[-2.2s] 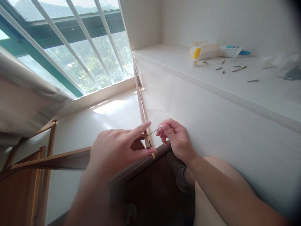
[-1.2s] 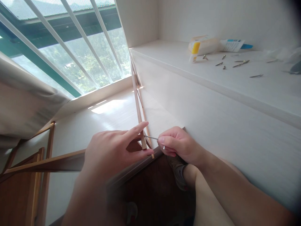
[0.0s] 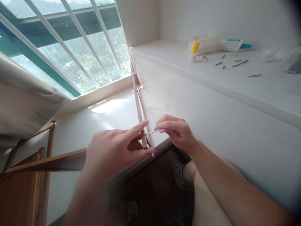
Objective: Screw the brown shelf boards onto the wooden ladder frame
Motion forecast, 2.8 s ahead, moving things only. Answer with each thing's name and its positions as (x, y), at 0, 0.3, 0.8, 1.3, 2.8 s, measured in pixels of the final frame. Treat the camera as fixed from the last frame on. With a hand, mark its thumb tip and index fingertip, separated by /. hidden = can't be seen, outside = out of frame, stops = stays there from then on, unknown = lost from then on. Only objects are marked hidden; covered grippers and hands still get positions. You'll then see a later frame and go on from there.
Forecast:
metal hex key: (153, 132) (152, 133) (153, 134) (154, 132) (175, 108)
brown shelf board: (70, 161) (67, 162) (68, 161) (69, 161) (99, 154)
left hand: (148, 148)/(144, 123) (147, 149)/(143, 123) (148, 150)/(144, 124) (148, 148)/(145, 123) outside/(40, 199)
right hand: (162, 129)/(157, 134) (158, 133)/(159, 137) (159, 133)/(165, 146) (160, 128)/(162, 140) (173, 115)/(169, 118)

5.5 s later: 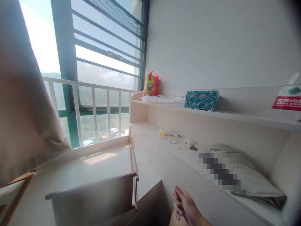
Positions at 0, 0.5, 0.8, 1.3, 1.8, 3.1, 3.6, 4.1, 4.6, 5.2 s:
silver screw: (181, 149) (181, 149) hidden hidden hidden hidden hidden hidden (137, 205) (138, 205)
right hand: (176, 185)/(177, 198) (183, 148)/(181, 145) (183, 150)/(182, 149) (184, 145)/(184, 146) unknown

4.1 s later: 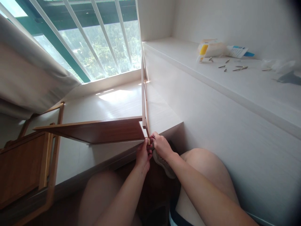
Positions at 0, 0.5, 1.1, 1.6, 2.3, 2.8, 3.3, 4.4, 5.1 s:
left hand: (148, 138)/(151, 141) (147, 139)/(151, 142) (148, 140)/(152, 143) (149, 140)/(152, 143) (148, 142)/(151, 144) (150, 145)/(150, 144) (148, 145)/(149, 144) (161, 161)/(160, 160) (153, 157)/(153, 158)
right hand: (152, 139)/(151, 140) (152, 140)/(151, 140) (153, 141)/(152, 141) (152, 141)/(152, 141) (152, 143)/(150, 140) (151, 142)/(149, 141) (150, 143)/(148, 141) (160, 159)/(157, 153) (158, 164)/(160, 163)

